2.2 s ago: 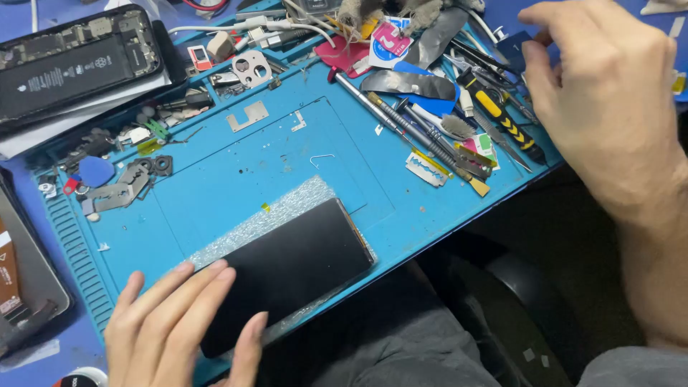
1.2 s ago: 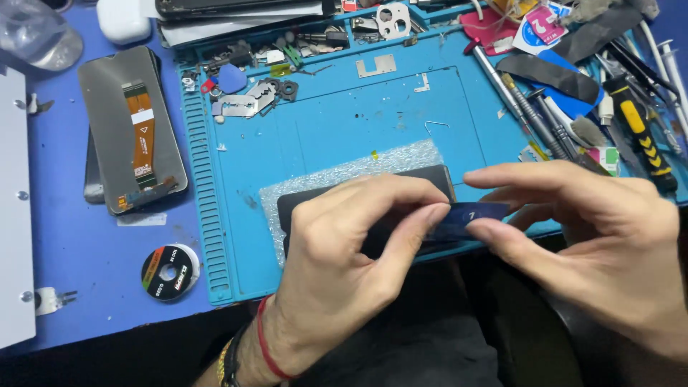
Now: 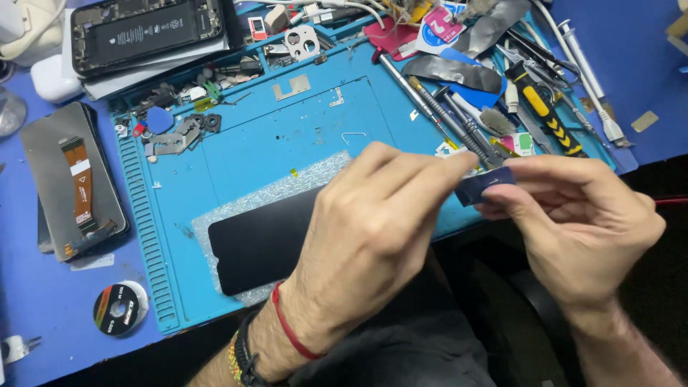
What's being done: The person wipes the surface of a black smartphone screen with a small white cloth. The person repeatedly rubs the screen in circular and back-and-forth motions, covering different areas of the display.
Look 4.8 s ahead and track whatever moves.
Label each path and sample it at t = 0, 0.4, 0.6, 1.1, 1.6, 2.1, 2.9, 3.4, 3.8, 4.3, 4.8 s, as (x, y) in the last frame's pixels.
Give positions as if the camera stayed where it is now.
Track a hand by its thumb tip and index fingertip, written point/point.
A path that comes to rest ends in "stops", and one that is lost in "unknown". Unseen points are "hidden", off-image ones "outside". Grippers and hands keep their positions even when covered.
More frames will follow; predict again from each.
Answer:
blue wipe sachet: (484, 186) (487, 192) (473, 203) (450, 203) (437, 205) (440, 211) (441, 218) (446, 295) (494, 129) stops
small white cleaning cloth: hidden hidden hidden hidden hidden hidden hidden hidden (299, 273) (287, 295) (291, 335)
left hand: (445, 185)/(469, 158) (452, 218)/(469, 196) (432, 231)/(457, 204) (398, 238)/(420, 212) (391, 236)/(399, 217) (382, 236)/(397, 221) (360, 257)/(385, 249) (367, 342)/(361, 341) (289, 268)/(287, 275) (250, 304)/(262, 303) (222, 325)/(226, 357)
right hand: (489, 178)/(517, 164) (477, 198)/(509, 178) (473, 205)/(492, 185) (449, 211)/(470, 187) (443, 211)/(460, 194) (438, 216)/(452, 201) (426, 222)/(424, 194) (443, 287)/(429, 263) unknown

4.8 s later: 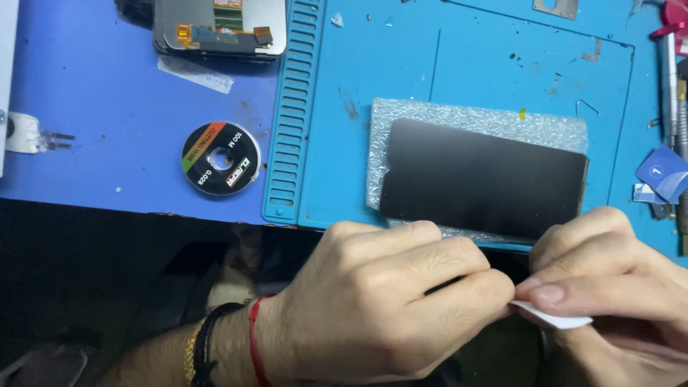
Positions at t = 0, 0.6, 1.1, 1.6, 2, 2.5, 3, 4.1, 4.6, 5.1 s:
small white cleaning cloth: (554, 316) (524, 286) (535, 293) (643, 229) (547, 206) (557, 174) (554, 186) (577, 152) (560, 210) (571, 197)
left hand: (485, 268)/(456, 307) (505, 284)/(495, 279) (511, 279)/(488, 282) (539, 231)/(526, 147) (533, 218)/(543, 124) (522, 216)/(549, 119) (502, 214)/(526, 115) (505, 218)/(532, 114) (512, 219)/(531, 115) (517, 219)/(529, 119)
right hand: (535, 303)/(529, 296) (512, 294)/(542, 257) (545, 290)/(531, 258) (655, 240)/(658, 221) (541, 251)/(540, 208) (553, 267)/(552, 168) (562, 245)/(555, 177) (567, 260)/(564, 165) (567, 273)/(566, 192) (571, 263)/(572, 191)

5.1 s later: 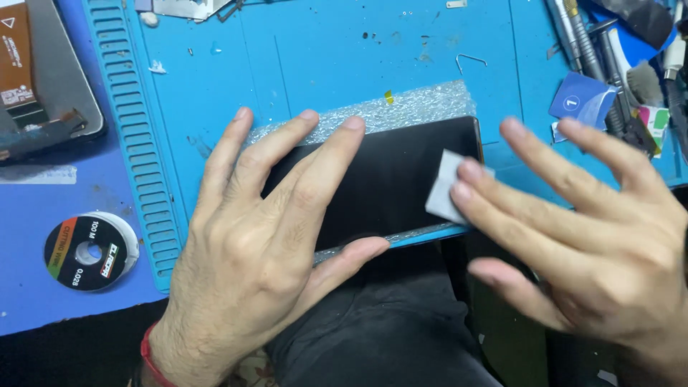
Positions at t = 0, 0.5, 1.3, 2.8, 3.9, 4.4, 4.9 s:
small white cleaning cloth: (451, 187) (457, 136) (456, 132) (463, 179) (435, 224) (375, 211) (370, 208)
left hand: (394, 232)/(351, 135) (398, 232)/(356, 129) (400, 234)/(362, 135) (399, 229)/(353, 125) (403, 228)/(357, 124) (401, 228)/(356, 123) (401, 246)/(353, 121)
right hand: (468, 259)/(451, 181) (457, 223)/(461, 146) (431, 230)/(458, 144) (491, 285)/(452, 188) (483, 298)/(443, 207) (433, 285)/(398, 198) (420, 277)/(389, 193)

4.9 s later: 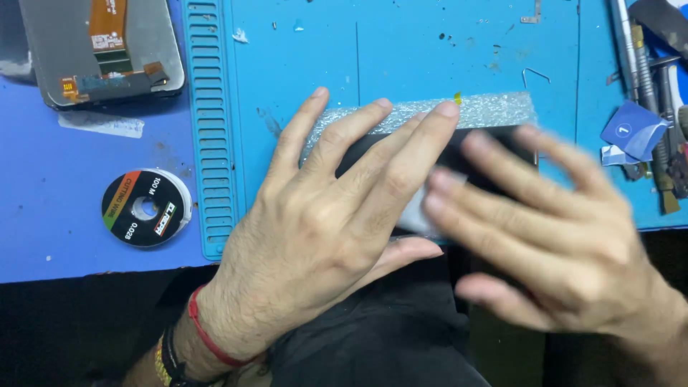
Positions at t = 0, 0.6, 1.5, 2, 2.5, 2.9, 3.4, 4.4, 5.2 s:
small white cleaning cloth: (426, 206) (426, 221) (472, 149) (433, 196) (396, 234) (441, 139) (410, 261) (450, 330) (441, 215)
left hand: (444, 248)/(443, 119) (436, 259)/(437, 115) (427, 268)/(387, 111) (399, 280)/(383, 110) (406, 270)/(378, 110) (400, 273)/(380, 111) (405, 267)/(378, 113) (444, 319)/(439, 341) (414, 242)/(383, 119)
right hand: (469, 278)/(447, 195) (473, 278)/(442, 205) (481, 240)/(462, 160) (471, 263)/(439, 182) (442, 294)/(416, 215) (457, 263)/(433, 168) (455, 287)/(414, 263) (501, 325)/(441, 324) (503, 315)/(451, 198)

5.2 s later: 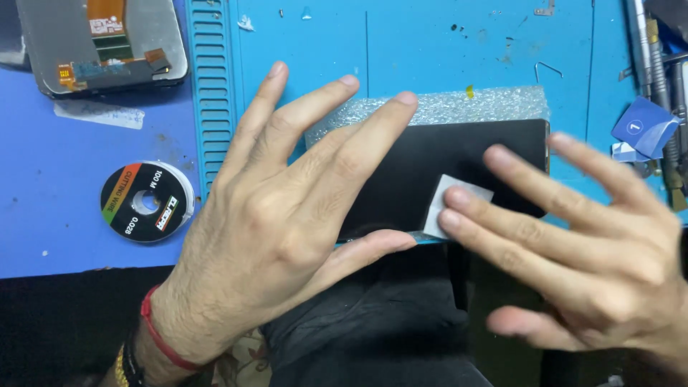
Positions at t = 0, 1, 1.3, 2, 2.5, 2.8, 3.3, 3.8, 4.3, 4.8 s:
small white cleaning cloth: (451, 206) (413, 203) (443, 141) (383, 213) (364, 212) (376, 209) (352, 214) (342, 201) (331, 186) (319, 171)
left hand: (425, 234)/(398, 105) (415, 267)/(390, 92) (409, 268)/(394, 88) (409, 273)/(382, 84) (404, 263)/(328, 101) (382, 289)/(336, 111) (390, 277)/(319, 106) (386, 273)/(300, 100) (394, 264)/(307, 106) (358, 291)/(276, 97)
right hand: (515, 308)/(462, 189) (471, 280)/(416, 194) (502, 222)/(443, 143) (428, 283)/(392, 200) (412, 284)/(379, 205) (422, 269)/(379, 198) (395, 270)/(356, 197) (370, 284)/(335, 199) (368, 298)/(335, 194) (374, 277)/(329, 176)

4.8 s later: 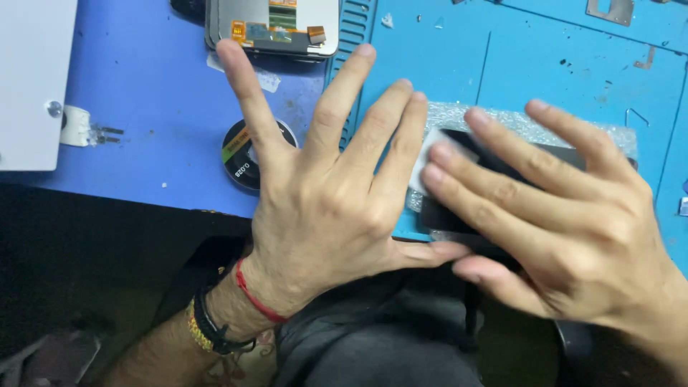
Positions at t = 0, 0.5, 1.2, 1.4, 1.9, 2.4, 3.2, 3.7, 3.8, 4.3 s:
small white cleaning cloth: (433, 161) (432, 150) (438, 130) (447, 160) (450, 173) (458, 164) (476, 142) (463, 143) (474, 162) (483, 129)
left hand: (495, 264)/(419, 88) (495, 257)/(408, 105) (483, 265)/(416, 102) (484, 260)/(418, 106) (486, 258)/(417, 103) (489, 251)/(419, 105) (500, 268)/(433, 105) (500, 265)/(443, 106) (495, 270)/(442, 110) (487, 273)/(434, 112)
right hand: (472, 264)/(435, 168) (468, 244)/(437, 163) (468, 252)/(430, 156) (467, 260)/(435, 162) (474, 269)/(439, 172) (478, 266)/(443, 176) (485, 253)/(461, 165) (470, 241)/(443, 164) (487, 254)/(458, 172) (491, 236)/(469, 151)

